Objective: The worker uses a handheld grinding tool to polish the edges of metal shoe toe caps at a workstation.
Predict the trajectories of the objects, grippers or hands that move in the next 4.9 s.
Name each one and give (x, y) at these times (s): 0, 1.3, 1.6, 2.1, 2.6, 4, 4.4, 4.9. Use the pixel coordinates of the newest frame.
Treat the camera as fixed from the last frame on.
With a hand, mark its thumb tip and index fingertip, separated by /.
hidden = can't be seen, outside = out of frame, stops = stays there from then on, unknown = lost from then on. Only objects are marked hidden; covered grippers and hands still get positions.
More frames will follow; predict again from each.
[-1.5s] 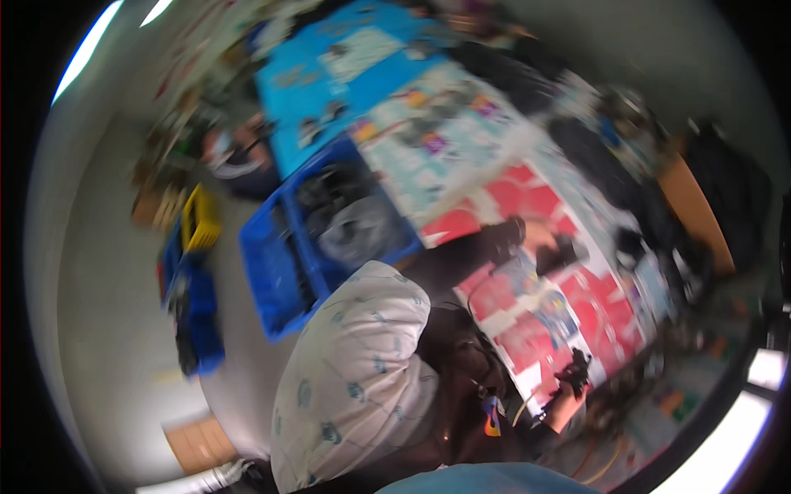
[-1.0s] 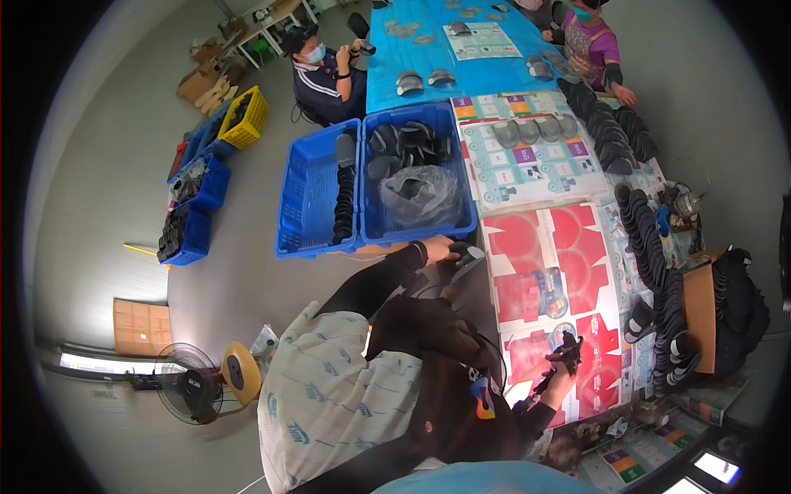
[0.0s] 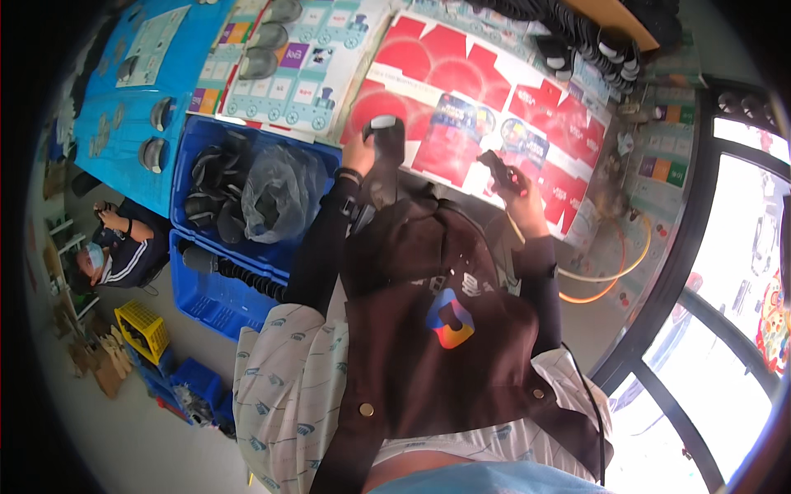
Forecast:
black spray gun with hoses: (501, 172) (465, 116) (467, 112) (473, 132) (464, 136) (471, 122) (468, 116) (465, 127)
dark toe cap with white patch: (386, 140) (435, 116) stops
left hand: (373, 135)/(366, 134) (416, 117)/(414, 117) (416, 118)/(414, 117) (421, 118)/(416, 115) (412, 117)/(409, 118) (421, 121)/(408, 111) (381, 115)/(375, 113) (352, 127)/(350, 126)
right hand: (497, 188)/(502, 168) (475, 123)/(472, 125) (478, 120)/(475, 122) (481, 130)/(480, 134) (472, 146)/(469, 137) (469, 136)/(467, 125) (470, 128)/(466, 124) (473, 140)/(468, 137)

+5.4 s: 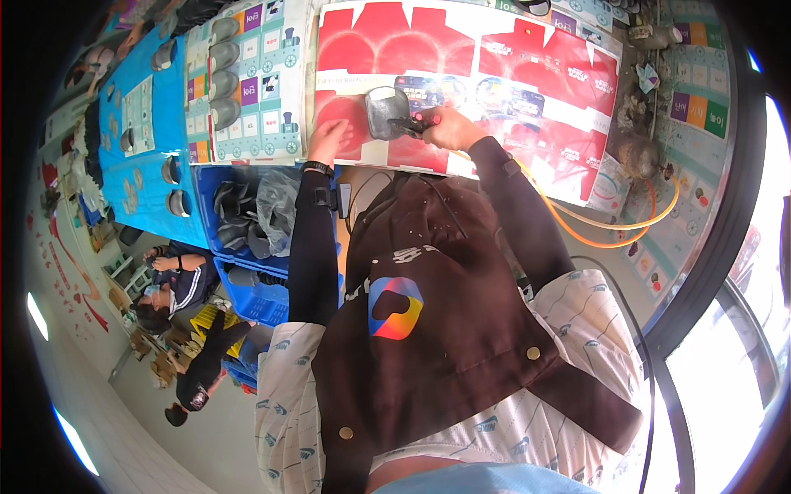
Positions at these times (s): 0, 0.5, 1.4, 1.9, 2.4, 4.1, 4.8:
black spray gun with hoses: (413, 125) (463, 108) (463, 114) (482, 123) (577, 112) (525, 125) (553, 128)
dark toe cap with white patch: (386, 112) (383, 112) (221, 150) stops
dark toe cap with white patch: outside outside outside outside outside (356, 146) (354, 157)
left hand: (343, 121)/(346, 120) (379, 116)/(375, 119) (230, 157)/(230, 158) (233, 153)/(237, 151) (364, 67)/(355, 63) (345, 150)/(342, 148) (345, 163)/(342, 154)
right hand: (428, 134)/(419, 127) (465, 128)/(463, 111) (469, 134)/(459, 119) (459, 110)/(452, 96) (576, 129)/(569, 118) (532, 145)/(523, 136) (534, 136)/(528, 128)

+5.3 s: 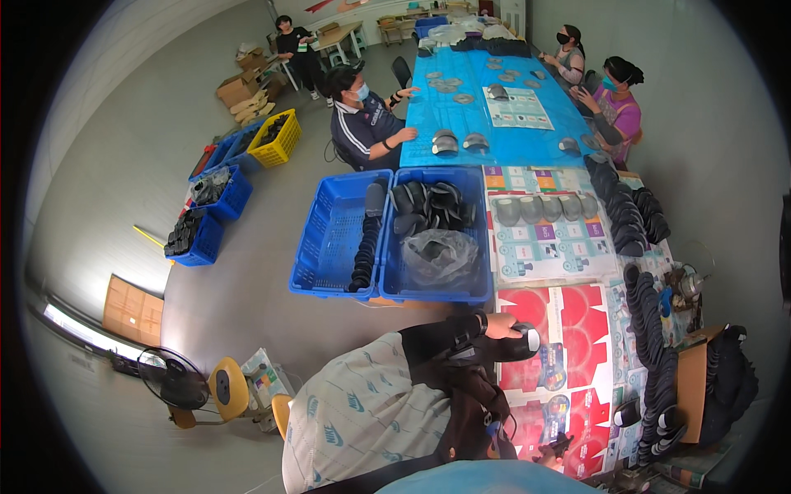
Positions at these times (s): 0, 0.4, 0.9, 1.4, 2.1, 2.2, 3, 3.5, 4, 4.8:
black spray gun with hoses: (557, 446) (562, 446) (567, 435) (554, 450) (570, 453) (570, 450) (562, 466) (555, 462) (566, 451) (554, 463)
dark toe cap with white patch: (518, 343) (400, 151) (442, 215) (510, 364) (502, 302) (509, 302) (521, 363) (556, 425) (556, 430) (556, 434)
left hand: (522, 337)/(515, 332) (383, 153)/(376, 150) (431, 195)/(421, 164) (518, 359)/(512, 353) (488, 298)/(486, 286) (494, 303)/(492, 292) (519, 351)/(510, 347) (552, 416)/(552, 408) (556, 418)/(556, 411) (554, 421)/(556, 417)
right hand: (547, 445)/(549, 441) (553, 448)/(552, 444) (556, 441)/(561, 433) (541, 454)/(548, 449) (558, 458)/(562, 451) (559, 455)/(563, 448) (553, 469)/(560, 464) (545, 465)/(553, 460) (562, 458)/(558, 458) (554, 466)/(552, 465)

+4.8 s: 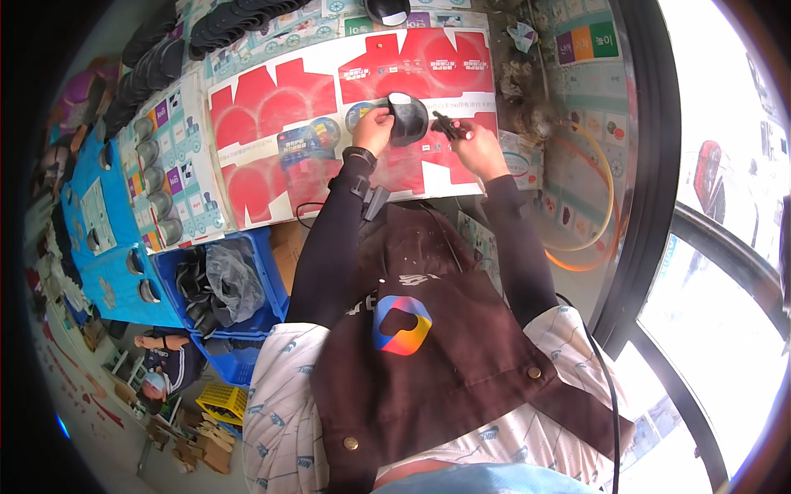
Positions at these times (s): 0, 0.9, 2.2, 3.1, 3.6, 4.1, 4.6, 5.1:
black spray gun with hoses: (449, 127) (437, 142) (433, 110) (428, 130) (487, 136) (463, 155) hidden hidden
dark toe cap with white patch: (405, 119) (407, 118) (407, 118) (407, 118) (398, 117) (303, 125) (173, 118) (183, 115)
left hand: (390, 117)/(386, 110) (388, 117)/(386, 111) (353, 111)/(348, 112) (346, 114)/(345, 115) (379, 117)/(374, 119) (293, 131)/(295, 126) (173, 131)/(172, 135) (178, 134)/(186, 127)
right hand: (452, 130)/(453, 127) (441, 140)/(441, 143) (437, 125)/(429, 119) (438, 140)/(429, 132) (480, 156)/(489, 137) (449, 133)/(445, 109) (423, 154)/(419, 139) (410, 50)/(412, 44)

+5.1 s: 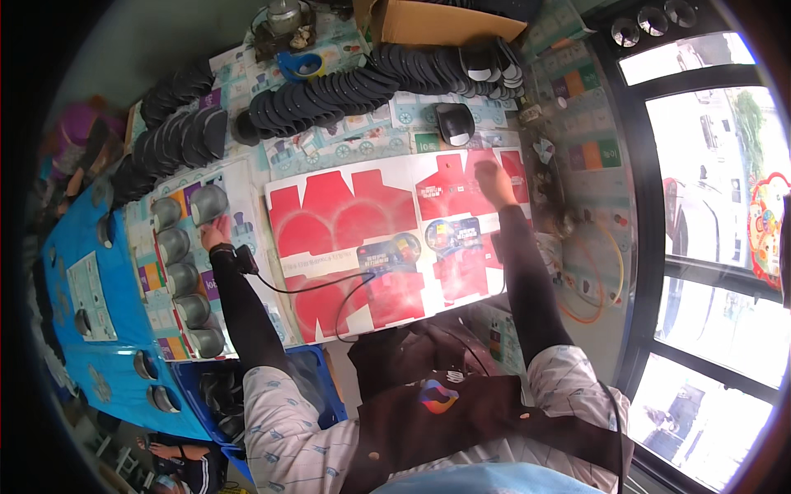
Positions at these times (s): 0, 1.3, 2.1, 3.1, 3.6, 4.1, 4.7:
dark toe cap with white patch: (209, 204) (207, 187) stops
dark toe cap with white patch: (455, 122) (408, 176) (396, 395) (408, 400) (364, 426) (358, 443) (373, 369)
left hand: (202, 225)/(209, 219) (245, 214)/(234, 211) (404, 414)/(384, 409) (409, 430)/(391, 423) (381, 443)/(363, 436) (362, 427)/(348, 422) (392, 392)/(379, 385)
right hand: (478, 173)/(476, 166) (425, 172)/(426, 167) (589, 483)/(578, 472) outside/(436, 487) outside (419, 491)/(418, 476) (402, 388)/(397, 372)

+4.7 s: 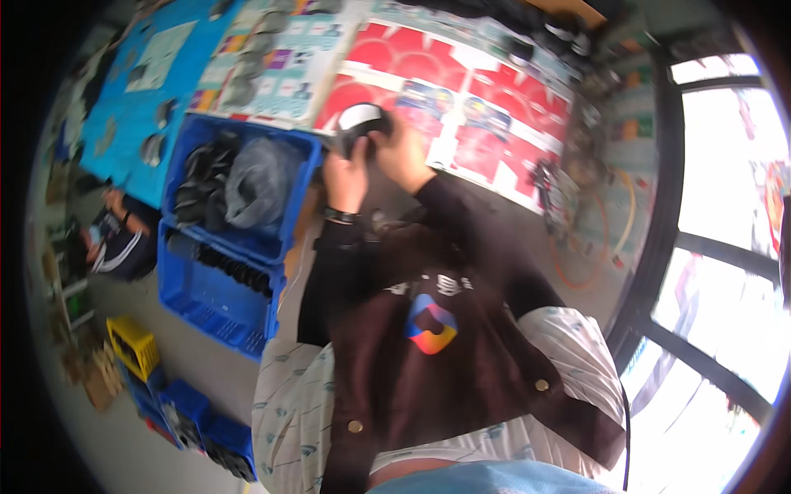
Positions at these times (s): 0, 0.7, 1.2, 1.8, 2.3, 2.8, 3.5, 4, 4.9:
black spray gun with hoses: (544, 180) (551, 165) (551, 164) (566, 160) (499, 68) (504, 70) (511, 78) stops
dark toe cap with white patch: (361, 127) (304, 237) (394, 149) (434, 111) (449, 113) stops
left hand: (364, 140)/(357, 131) (303, 228)/(294, 228) (393, 135)/(383, 136) (426, 106)/(417, 106) (440, 106)/(433, 106) (439, 107)/(436, 106) (444, 106)/(441, 105) (440, 107)/(438, 106) (450, 107)/(439, 102)
right hand: (376, 135)/(383, 118) (536, 189)/(546, 180) (544, 200)/(550, 189) (549, 184)/(558, 180) (485, 119)/(483, 113) (491, 113)/(489, 117) (494, 119)/(491, 122) (488, 124)/(484, 125) (486, 132)/(482, 127)

